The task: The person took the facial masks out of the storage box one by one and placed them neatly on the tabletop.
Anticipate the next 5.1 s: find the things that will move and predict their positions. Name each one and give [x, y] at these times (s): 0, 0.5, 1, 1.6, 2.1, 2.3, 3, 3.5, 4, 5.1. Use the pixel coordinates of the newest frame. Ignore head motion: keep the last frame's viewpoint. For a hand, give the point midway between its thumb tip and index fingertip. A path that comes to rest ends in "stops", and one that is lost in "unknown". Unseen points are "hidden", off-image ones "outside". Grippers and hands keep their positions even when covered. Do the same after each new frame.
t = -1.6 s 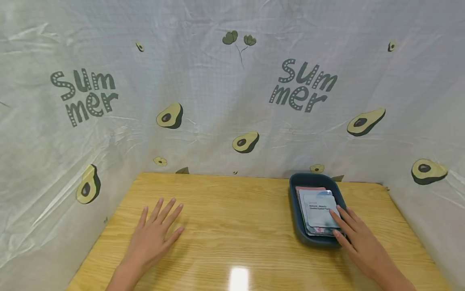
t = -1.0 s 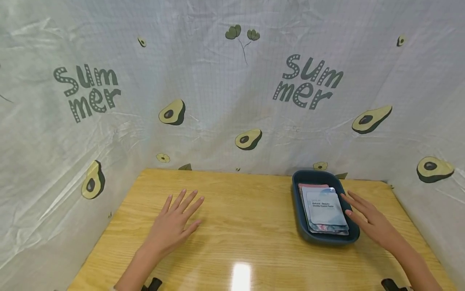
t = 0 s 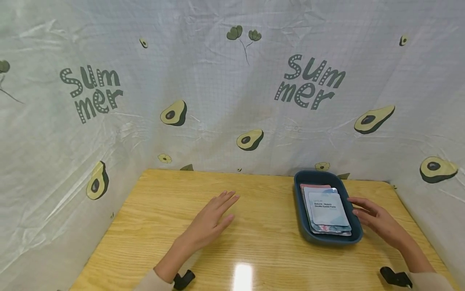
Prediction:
small light blue facial mask packet: [328, 209] [328, 209] [328, 209] [328, 209] [328, 209] [328, 209] [330, 209] [331, 215] [334, 210] [333, 220]
left hand: [234, 206] [254, 195] [277, 185] [312, 191] [324, 192] [324, 193] [325, 198] [323, 202] [325, 193] [326, 203]

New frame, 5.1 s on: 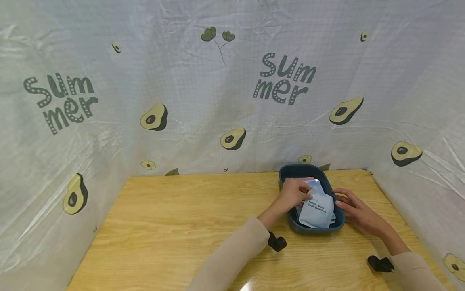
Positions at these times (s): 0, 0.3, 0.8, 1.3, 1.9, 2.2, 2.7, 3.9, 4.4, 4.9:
small light blue facial mask packet: [317, 210] [316, 211] [319, 199] [322, 208] [296, 191] [269, 189] [231, 190] [197, 191] [192, 194] [188, 193]
left hand: [309, 195] [306, 203] [306, 188] [311, 197] [282, 180] [256, 178] [219, 183] [182, 188] [177, 192] [174, 191]

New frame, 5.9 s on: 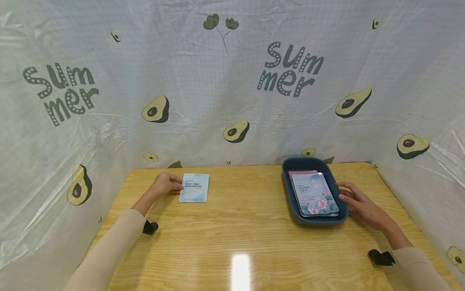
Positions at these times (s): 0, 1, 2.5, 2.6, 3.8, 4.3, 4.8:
left hand: [181, 185] [173, 183] [199, 170] [206, 171] [293, 180] [311, 180] [314, 184]

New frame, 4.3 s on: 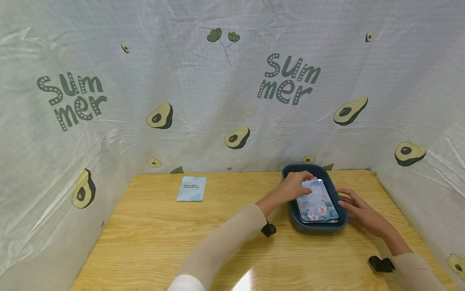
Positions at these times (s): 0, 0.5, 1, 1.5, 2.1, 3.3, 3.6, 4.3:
blue floral facial mask packet: [315, 200] [316, 201] [314, 205] [313, 207] [314, 208] [319, 206] [320, 203] [309, 190]
left hand: [310, 185] [314, 189] [317, 192] [309, 192] [308, 191] [308, 198] [310, 196] [294, 186]

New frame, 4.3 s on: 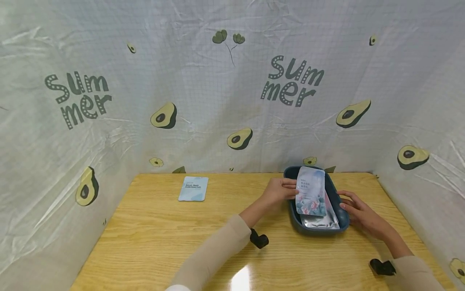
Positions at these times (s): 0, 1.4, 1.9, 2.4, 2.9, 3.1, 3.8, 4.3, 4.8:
blue floral facial mask packet: [311, 192] [259, 177] [242, 179] [231, 184] [228, 189] [227, 189] [224, 189] stops
left hand: [296, 187] [246, 174] [229, 176] [216, 180] [213, 186] [211, 186] [208, 186] [207, 180] [245, 176]

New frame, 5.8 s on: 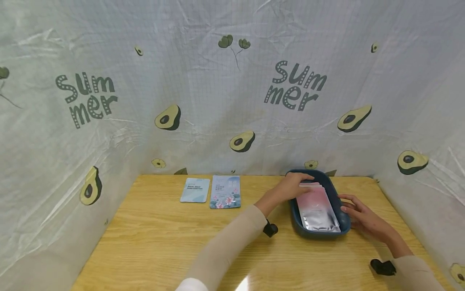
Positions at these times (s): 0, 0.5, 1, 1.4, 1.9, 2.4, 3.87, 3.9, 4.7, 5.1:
pink and silver facial mask packet: [317, 208] [317, 208] [316, 207] [316, 208] [318, 207] [317, 205] [314, 189] [314, 189] [297, 181] [281, 179]
left hand: [310, 184] [319, 191] [312, 190] [309, 189] [308, 186] [305, 196] [300, 177] [300, 177] [281, 169] [266, 167]

